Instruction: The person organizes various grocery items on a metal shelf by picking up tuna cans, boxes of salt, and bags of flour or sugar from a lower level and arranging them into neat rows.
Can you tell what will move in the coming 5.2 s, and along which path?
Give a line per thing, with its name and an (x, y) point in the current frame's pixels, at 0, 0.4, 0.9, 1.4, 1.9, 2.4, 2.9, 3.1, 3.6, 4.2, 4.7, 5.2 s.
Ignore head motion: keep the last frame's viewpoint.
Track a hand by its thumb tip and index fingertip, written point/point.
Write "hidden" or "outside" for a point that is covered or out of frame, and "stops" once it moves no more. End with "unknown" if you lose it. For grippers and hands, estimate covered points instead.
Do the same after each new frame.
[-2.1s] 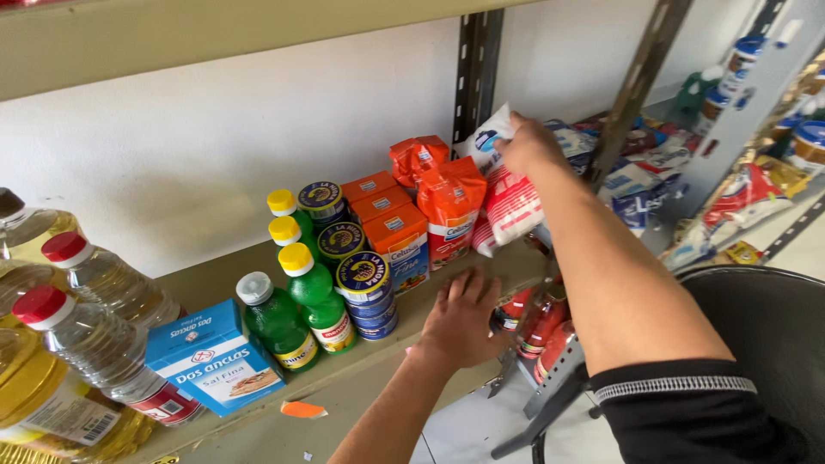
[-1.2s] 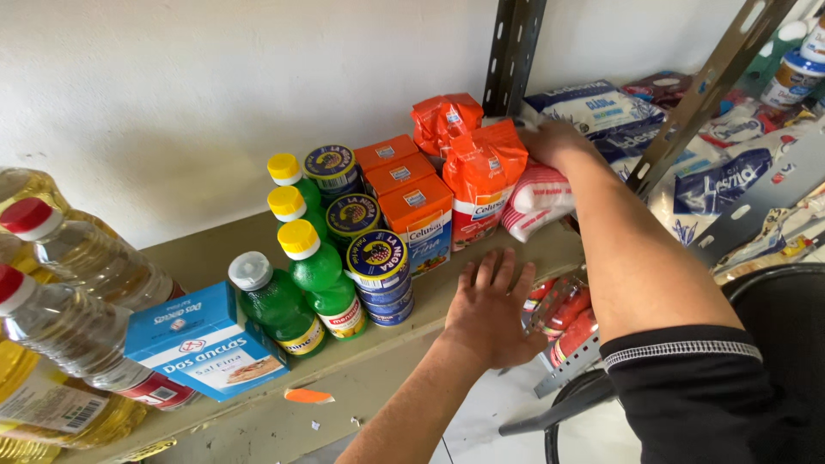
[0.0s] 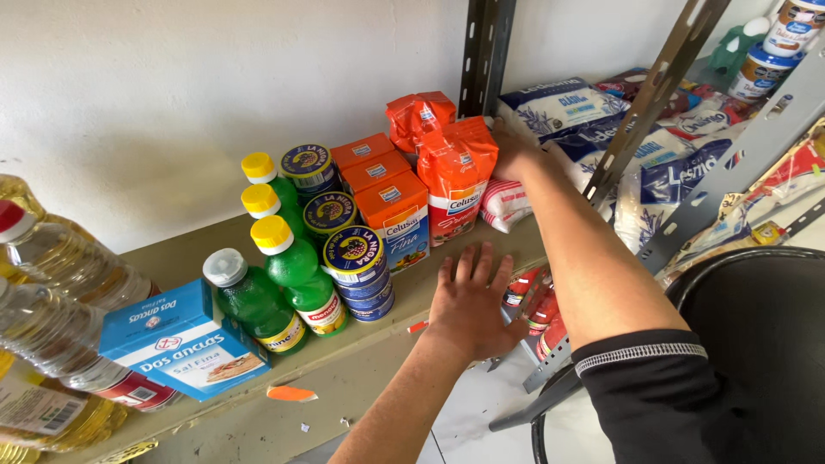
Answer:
white and red Dos Estrellas salt bag: (505, 200) (504, 199) (506, 199) (507, 198) (524, 200) stops
orange Celusal coarse salt bag: hidden hidden hidden hidden hidden (410, 291) (415, 297) (414, 300) (425, 402) (504, 424) (512, 320) (473, 242)
left hand: (522, 320)/(508, 262) (521, 320)/(506, 262) (522, 319)/(505, 261) (525, 318)/(506, 260) (494, 358)/(510, 321) (430, 419)/(428, 384) (426, 321)/(397, 294) (420, 322)/(403, 299) (437, 428)/(431, 414) outside/(461, 403) (474, 390)/(443, 313) (450, 322)/(413, 263)
right hand: (459, 134)/(483, 113) (466, 145)/(484, 118) (466, 139)/(480, 148) (470, 133)/(484, 142) (549, 208)/(540, 186) (451, 381)/(454, 371) (419, 307)/(436, 281) (427, 298)/(434, 285) (457, 426)/(466, 425) outside/(541, 425) (470, 395)/(546, 328) (428, 305)/(495, 241)

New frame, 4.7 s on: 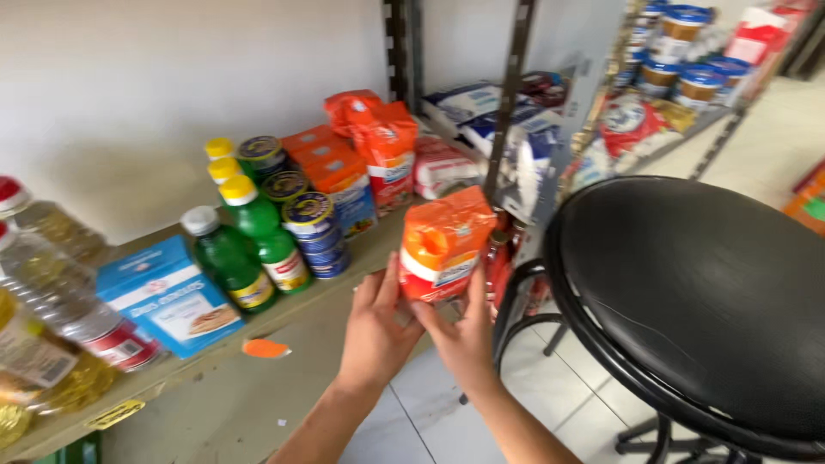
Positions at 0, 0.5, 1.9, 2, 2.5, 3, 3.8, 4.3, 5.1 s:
orange Celusal coarse salt bag: (443, 247) (409, 198) (411, 174) (412, 176) (403, 190) stops
red-orange Celusal coarse salt bag: (385, 312) (385, 312) (385, 312) (385, 312) (385, 312) (385, 312) (385, 312) (385, 312) (378, 285)
crumpled red-orange Celusal salt bag: (353, 111) (353, 111) (353, 111) (353, 111) (353, 111) (337, 115) (347, 111) stops
left hand: (425, 313)/(392, 254) (402, 271)/(366, 224) (412, 264)/(387, 212) (416, 263)/(388, 211) (438, 269)/(451, 244) (468, 265)/(439, 220) (476, 259)/(439, 212) (428, 346)/(433, 319) (385, 315)/(377, 302)
right hand: (416, 301)/(467, 246) (379, 246)/(425, 193) (394, 225)/(435, 178) (397, 225)/(434, 177) (308, 99)/(319, 59) (326, 107)/(325, 102) (311, 68)/(325, 64) (451, 341)/(449, 356) (389, 302)/(395, 291)

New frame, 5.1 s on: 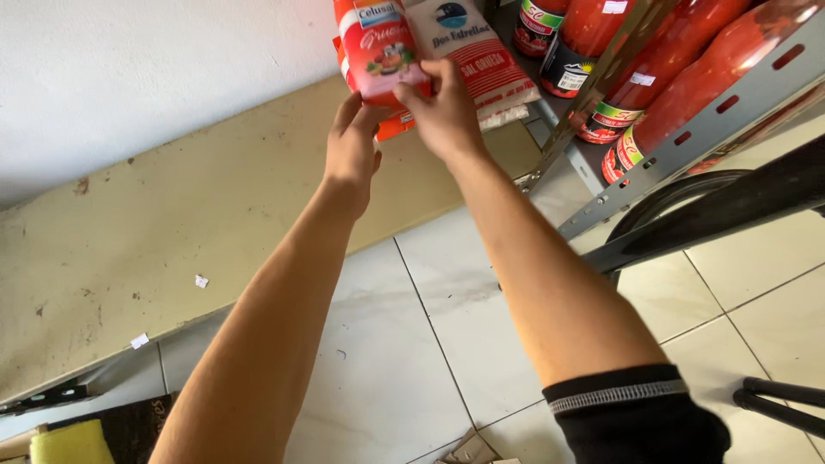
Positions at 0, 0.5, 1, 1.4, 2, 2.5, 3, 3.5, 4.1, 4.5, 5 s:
red-orange Celusal coarse salt bag: (382, 49) (417, 312) hidden hidden hidden hidden hidden hidden hidden hidden hidden
left hand: (381, 109)/(375, 87) (414, 387)/(385, 309) unknown
right hand: (398, 88)/(418, 69) (429, 398)/(434, 315) unknown

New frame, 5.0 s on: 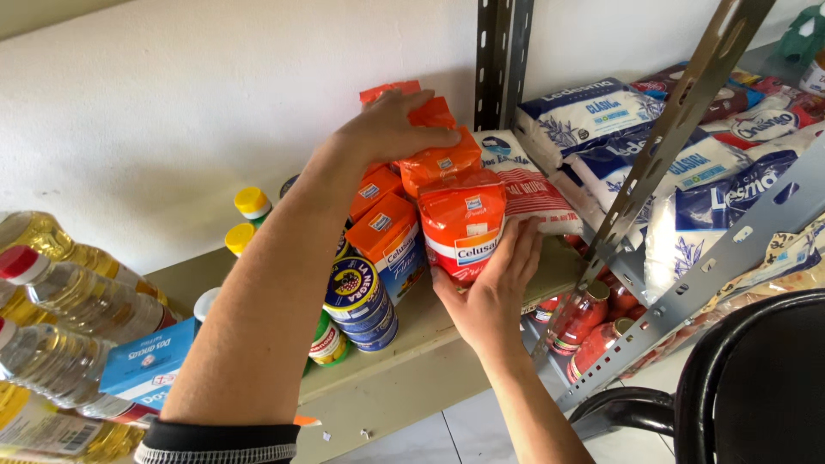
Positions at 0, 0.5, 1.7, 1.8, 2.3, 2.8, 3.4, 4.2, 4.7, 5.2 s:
left hand: (462, 137)/(430, 99) (380, 106)/(385, 83) (363, 107)/(381, 83) (362, 103)/(376, 81) (363, 108)/(372, 103) (378, 95)/(380, 88) (453, 190)/(373, 174) (379, 273)/(390, 196) (350, 179)/(367, 169) (348, 184)/(375, 165)
right hand: (433, 273)/(517, 217) (437, 279)/(517, 220) (442, 275)/(511, 222) (441, 274)/(509, 220) (441, 274)/(511, 221) (441, 274)/(506, 232) (444, 276)/(502, 235) (450, 276)/(509, 234) stops

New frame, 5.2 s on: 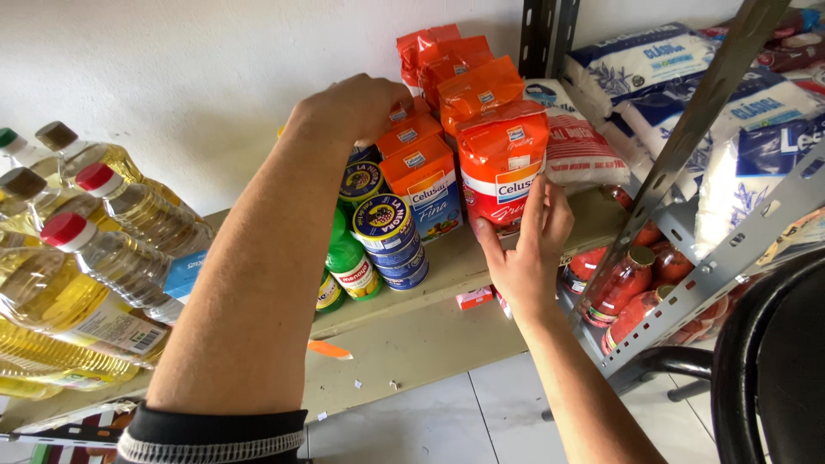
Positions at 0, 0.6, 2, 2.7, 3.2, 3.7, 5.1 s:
orange Celusal salt box: (474, 298) (474, 298) (474, 298) (452, 316) (472, 417) (498, 307) (449, 260)
left hand: (380, 127)/(407, 111) (384, 128)/(407, 107) (455, 361)/(445, 337) (454, 325)/(448, 315) (481, 454)/(458, 401) (490, 355)/(438, 282) (466, 336)/(406, 268)
right hand: (481, 221)/(541, 181) (484, 220)/(538, 179) (468, 362)/(488, 342) (460, 339)/(472, 314) (521, 414)/(502, 422) (456, 345)/(571, 279) (449, 316)/(477, 266)

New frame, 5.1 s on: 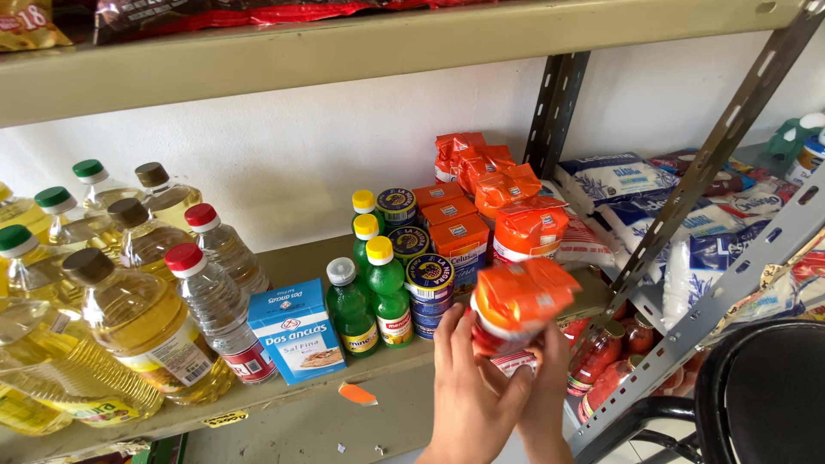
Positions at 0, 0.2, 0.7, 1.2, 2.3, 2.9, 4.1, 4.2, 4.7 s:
orange Celusal salt box: (518, 307) (557, 320) (569, 292) (459, 136) (424, 165) (444, 166) hidden hidden hidden
left hand: (525, 372)/(472, 313) (545, 363)/(493, 274) (553, 339)/(605, 312) (458, 171)/(439, 110) (428, 180)/(403, 158) (443, 179)/(419, 147) (487, 419)/(474, 389) (488, 407)/(473, 378) (473, 374)/(481, 367)
right hand: (488, 362)/(515, 319) (497, 438)/(528, 401) (563, 319)/(619, 288) (567, 295)/(595, 274) (558, 304)/(567, 282) (561, 303)/(569, 281) (493, 388)/(510, 375) (489, 380)/(511, 359) (482, 367)/(498, 368)

